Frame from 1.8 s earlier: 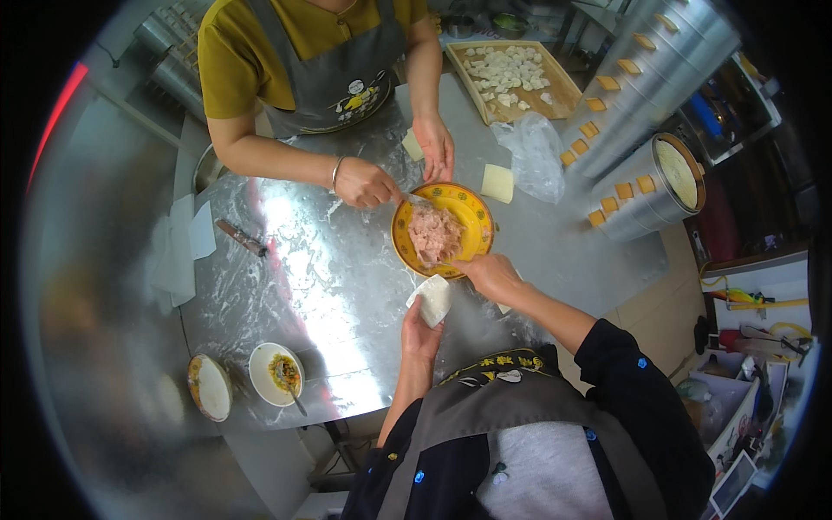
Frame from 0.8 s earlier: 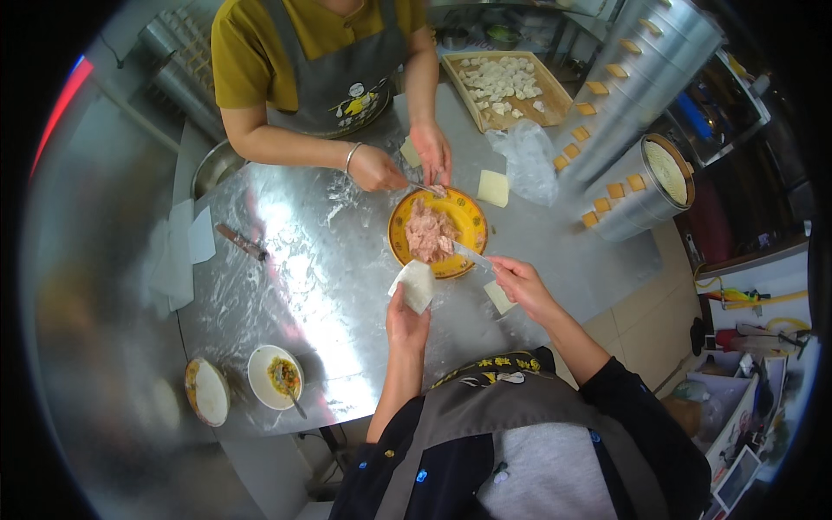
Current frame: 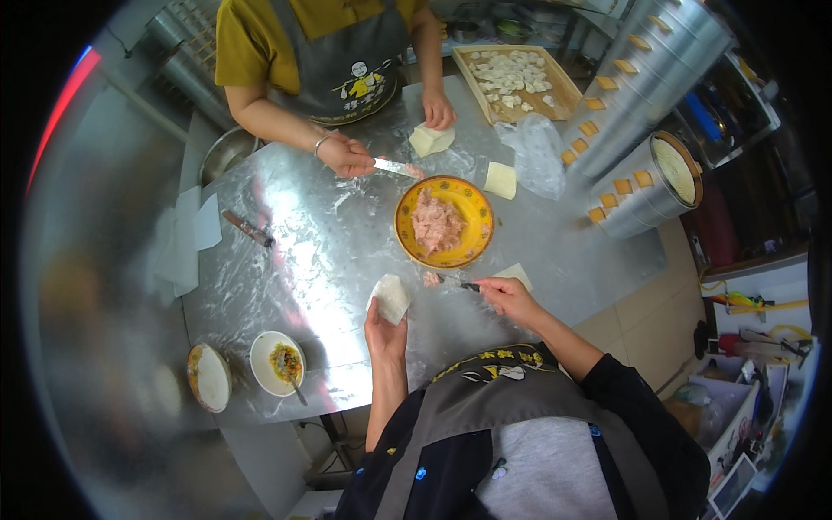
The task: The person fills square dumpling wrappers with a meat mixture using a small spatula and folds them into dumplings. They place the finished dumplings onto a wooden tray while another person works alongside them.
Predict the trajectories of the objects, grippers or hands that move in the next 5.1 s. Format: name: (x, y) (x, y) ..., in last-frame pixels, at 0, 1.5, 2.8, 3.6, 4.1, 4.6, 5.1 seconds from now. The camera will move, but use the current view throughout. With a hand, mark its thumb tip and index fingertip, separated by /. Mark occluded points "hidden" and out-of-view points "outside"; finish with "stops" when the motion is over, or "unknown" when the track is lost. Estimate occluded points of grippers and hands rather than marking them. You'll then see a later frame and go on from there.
small metal spatula: (458, 282) (461, 275) (458, 274) (522, 242) (565, 241) (531, 234) (484, 226)
square dumpling wrapper: (390, 299) (403, 306) (397, 262) (393, 270) hidden hidden hidden
square dumpling wrapper: (515, 277) (515, 277) (515, 277) (515, 277) (515, 277) (508, 273) (477, 271)
left hand: (373, 299)/(384, 286) (357, 268)/(397, 250) (376, 247)/(387, 244) (384, 250)/(392, 275) (469, 124)/(472, 138) (453, 265)/(468, 268) (448, 255)/(474, 258)
right hand: (483, 291)/(472, 285) (492, 290)/(477, 273) (498, 285)/(485, 271) (549, 262)/(541, 252) (566, 264)/(562, 259) (513, 282)/(520, 280) (491, 263)/(494, 261)

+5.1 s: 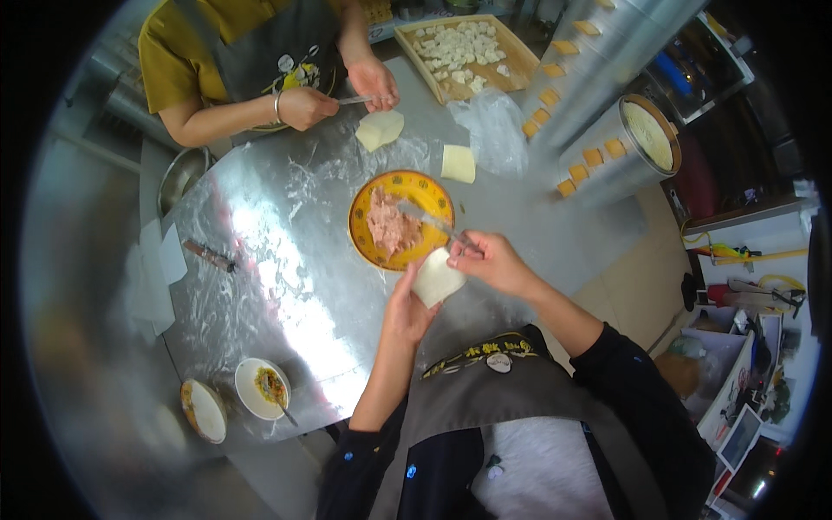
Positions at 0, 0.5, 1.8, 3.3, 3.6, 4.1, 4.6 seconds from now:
small metal spatula: (439, 225) (417, 250) (415, 241) (425, 279) (436, 270) (433, 243) (456, 254)
square dumpling wrapper: (437, 278) (424, 293) (396, 288) (398, 274) (396, 275) (356, 278) (358, 281)
left hand: (406, 261)/(436, 257) (410, 297)/(421, 276) (380, 286)/(391, 276) (375, 273)/(391, 256) (370, 274)/(388, 258) (330, 288)/(345, 266) (332, 291)/(345, 270)
right hand: (452, 265)/(456, 262) (447, 266)/(444, 258) (430, 245)/(416, 240) (456, 300)/(440, 283) (476, 276)/(456, 266) (464, 254)/(452, 246) (484, 270)/(470, 258)

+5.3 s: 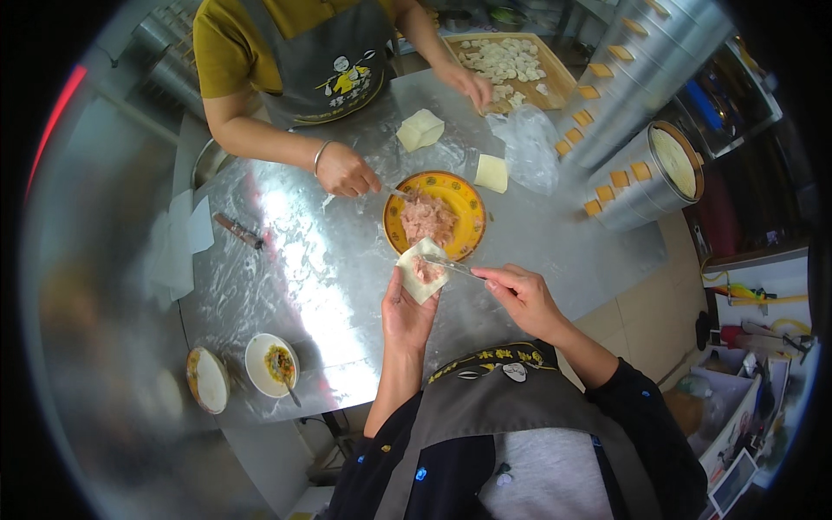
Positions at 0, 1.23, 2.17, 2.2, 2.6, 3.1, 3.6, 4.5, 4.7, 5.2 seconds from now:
small metal spatula: (455, 266) (481, 261) (453, 274) (453, 273) (462, 277) (539, 243) (541, 217) (481, 177) (475, 164) (534, 128)
square dumpling wrapper: (422, 269) (408, 271) (411, 250) (411, 250) (434, 260) (422, 266) (508, 107) stops
square dumpling wrapper: hidden hidden hidden hidden hidden hidden hidden (484, 193) (455, 246) (428, 276)
clear plastic bag: (528, 148) (528, 148) (528, 148) (528, 148) (528, 148) (528, 148) (528, 148) (528, 148) (528, 148) (546, 160)
left hand: (395, 269)/(415, 252) (398, 246)/(406, 255) (391, 244)/(402, 237) (391, 244)/(402, 238) (425, 243)/(435, 243) (418, 253)/(420, 263) (454, 140)/(460, 145) (430, 223)/(454, 215) (423, 219)/(450, 210) (399, 253)/(420, 242)
right hand: (491, 287)/(479, 271) (517, 286)/(500, 271) (490, 298)/(478, 283) (491, 297)/(479, 282) (491, 297)/(480, 280) (565, 270)/(558, 253) (537, 219)/(537, 218) (489, 191)/(487, 199) (486, 178)/(485, 184) (534, 142)/(531, 144)

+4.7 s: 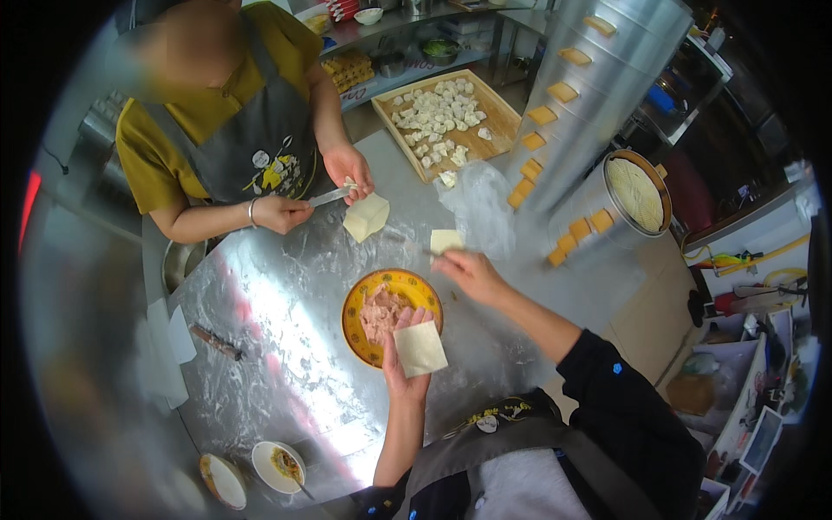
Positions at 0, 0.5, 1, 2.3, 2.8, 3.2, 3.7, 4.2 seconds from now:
small metal spatula: (426, 253) (484, 186) hidden (408, 333) (412, 343) (404, 350) (403, 350) (420, 372)
square dumpling wrapper: (420, 348) (401, 374) (393, 376) (399, 388) (401, 388) (400, 387) (388, 398) (396, 370)
clear plastic bag: (480, 208) (502, 218) (519, 240) (508, 226) stops
left hand: (383, 332)/(409, 309) (369, 360)/(388, 340) (361, 363)/(378, 346) (383, 385)/(394, 371) (384, 383)/(395, 370) (384, 384)/(394, 371) (371, 395)/(381, 380) (373, 371)/(386, 353)
right hand: (440, 268)/(440, 271) (487, 201)/(484, 203) (470, 190)/(472, 185) (436, 342)/(422, 333) (436, 342)/(424, 339) (428, 346)/(422, 346) (423, 346)/(422, 350) (449, 377)/(438, 366)

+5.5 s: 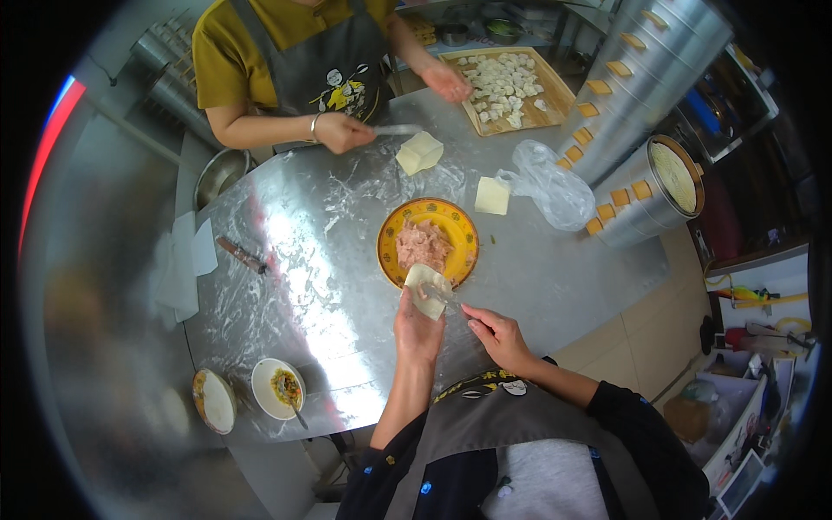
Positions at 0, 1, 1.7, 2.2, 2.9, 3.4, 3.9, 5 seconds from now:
small metal spatula: (449, 300) (443, 291) (447, 302) (443, 295) (559, 246) (472, 186) (490, 175) (441, 270)
square dumpling wrapper: (428, 290) (417, 294) (389, 277) (410, 281) hidden hidden hidden hidden
square dumpling wrapper: hidden hidden hidden hidden (501, 190) (494, 190) (496, 187) (419, 316)
left hand: (405, 287)/(422, 273) (402, 264)/(417, 275) (369, 270)/(386, 259) (388, 268)/(401, 266) (451, 170)/(468, 176) (394, 243)/(414, 243) (430, 237)/(458, 230) (416, 313)/(420, 305)
right hand: (474, 323)/(467, 305) (481, 299)/(463, 283) (480, 317)/(470, 297) (472, 317)/(462, 296) (565, 269)/(560, 267) (485, 204)/(490, 201) (497, 203)/(492, 207) (461, 278)/(439, 261)

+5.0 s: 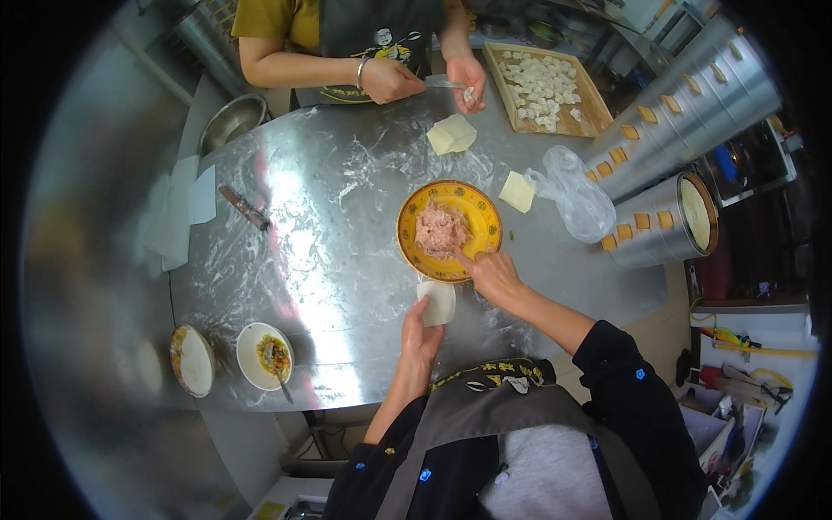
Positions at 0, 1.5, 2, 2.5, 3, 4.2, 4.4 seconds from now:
small metal spatula: (459, 257) (480, 285) (477, 254) (469, 271) (471, 294) (482, 278) (497, 282)
square dumpling wrapper: (437, 302) (447, 297) (440, 305) (430, 308) (452, 289) (443, 275) (421, 261)
left hand: (426, 297)/(430, 289) (424, 285)/(439, 273) (419, 296)/(429, 288) (410, 301)/(423, 292) (428, 278)/(443, 268) (414, 246)/(430, 248) (392, 242)/(410, 237)
right hand: (478, 269)/(458, 248) (507, 301)/(493, 290) (501, 263)/(493, 261) (490, 275)/(474, 274) (496, 317)/(487, 300) (529, 295)/(515, 277) (535, 300)/(525, 282)

